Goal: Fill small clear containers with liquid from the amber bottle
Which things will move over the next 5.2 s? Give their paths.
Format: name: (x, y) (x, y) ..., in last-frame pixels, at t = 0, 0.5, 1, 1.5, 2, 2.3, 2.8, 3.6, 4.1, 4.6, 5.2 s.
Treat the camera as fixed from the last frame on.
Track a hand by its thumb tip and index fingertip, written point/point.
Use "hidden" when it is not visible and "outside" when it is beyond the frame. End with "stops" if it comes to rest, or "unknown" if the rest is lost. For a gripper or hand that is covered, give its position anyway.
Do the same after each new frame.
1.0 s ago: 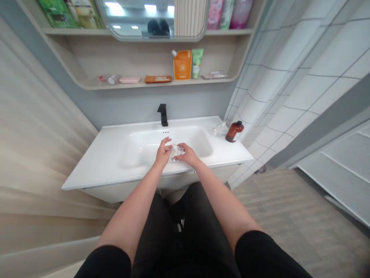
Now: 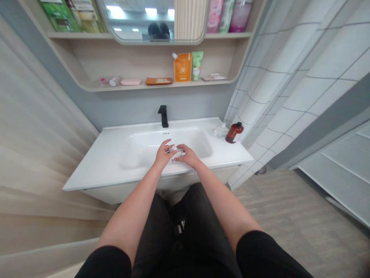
small clear bottle: (177, 154) (178, 155) (180, 152) (223, 144) stops
amber bottle: (234, 133) (234, 133) (234, 133) (234, 133) (234, 133) (234, 133) (234, 133) (249, 130) (172, 148) (166, 154) (164, 156)
black bottle cap: (240, 124) (240, 124) (240, 124) (240, 124) (240, 124) (240, 124) (240, 124) (263, 120) (167, 145) (161, 153) (160, 155)
white pump top with tube: (174, 148) (174, 148) (179, 146) (224, 139) (227, 139) stops
left hand: (177, 151)/(171, 140) (178, 151)/(172, 140) (155, 161)/(153, 162) (156, 161)/(153, 166) (156, 161)/(152, 167) (155, 162)/(152, 166) (155, 162)/(152, 166) (155, 161)/(152, 166) (156, 155)/(157, 151) (161, 154)/(162, 154) (159, 151)/(160, 154)
right hand: (173, 160)/(176, 149) (173, 160)/(176, 149) (176, 156)/(182, 147) (215, 145)/(225, 141) (217, 144)/(224, 141) (194, 157)/(192, 154) (202, 152)/(201, 149) (245, 129)/(260, 123) (170, 156)/(172, 141) (167, 160)/(165, 149) (166, 161)/(162, 149)

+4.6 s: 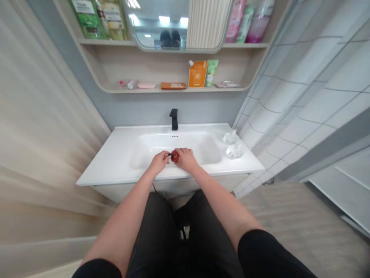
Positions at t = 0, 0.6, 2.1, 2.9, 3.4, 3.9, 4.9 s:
amber bottle: (176, 157) (174, 158) (176, 154) (169, 153) (107, 153) stops
black bottle cap: (171, 155) (170, 157) (123, 146) stops
left hand: (170, 155)/(171, 156) (169, 153)/(169, 156) (126, 147)/(122, 142) (172, 158)/(167, 149) (115, 155)/(102, 156) unknown
right hand: (176, 162)/(174, 151) (175, 163)/(172, 151) (175, 161)/(176, 149) (179, 155)/(180, 144) (180, 154)/(179, 148) (192, 152)/(192, 146) (229, 150)/(241, 147)

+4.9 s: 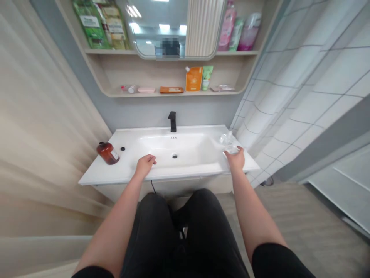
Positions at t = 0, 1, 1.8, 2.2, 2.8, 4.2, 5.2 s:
small clear bottle: (232, 151) (172, 159) (173, 158) (173, 158) (173, 159) (174, 159) (160, 160)
white pump top with tube: (236, 144) (172, 154) (172, 154) (172, 154) (170, 153) (113, 168) (118, 168)
left hand: (156, 158)/(156, 161) (173, 155)/(174, 150) (177, 161)/(172, 153) (177, 162)/(172, 153) (173, 155)/(169, 146) (122, 171)/(118, 169) (164, 166)/(158, 154)
right hand: (225, 151)/(237, 148) (170, 165)/(173, 153) (170, 167)/(173, 155) (170, 166)/(172, 154) (170, 166)/(173, 154) (171, 166)/(174, 154) (173, 159)/(174, 150)

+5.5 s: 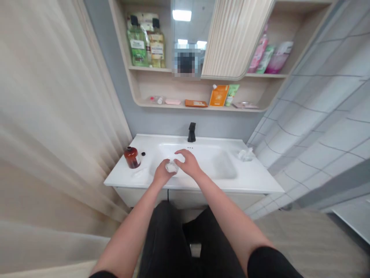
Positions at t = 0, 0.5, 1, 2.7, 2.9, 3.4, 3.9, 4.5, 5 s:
small clear bottle: (171, 167) (169, 167) (167, 167) (182, 161) stops
amber bottle: (132, 158) (131, 157) (149, 146) (198, 167) stops
right hand: (175, 161)/(174, 155) (124, 164)/(136, 144) (144, 151)/(151, 135) (196, 170)/(196, 161) (196, 171)/(196, 161) stops

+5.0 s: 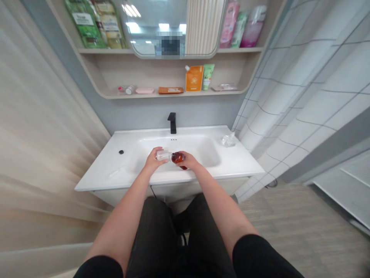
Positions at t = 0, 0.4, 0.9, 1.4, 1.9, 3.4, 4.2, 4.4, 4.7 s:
left hand: (168, 161)/(162, 149) (168, 161)/(162, 149) (168, 161)/(162, 148) (168, 161)/(161, 148) (168, 161)/(161, 148) (167, 160)/(161, 145) (168, 159)/(162, 143) stops

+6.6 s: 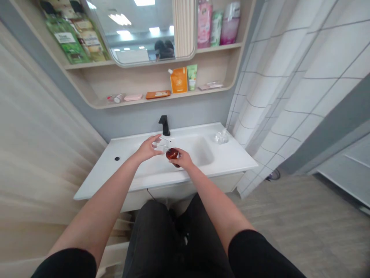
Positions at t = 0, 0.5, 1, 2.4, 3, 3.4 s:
small clear bottle: (161, 144) (164, 143) (166, 142) (170, 139) stops
left hand: (164, 152)/(162, 135) (165, 151)/(165, 133) (166, 149)/(168, 132) (168, 147)/(174, 132) stops

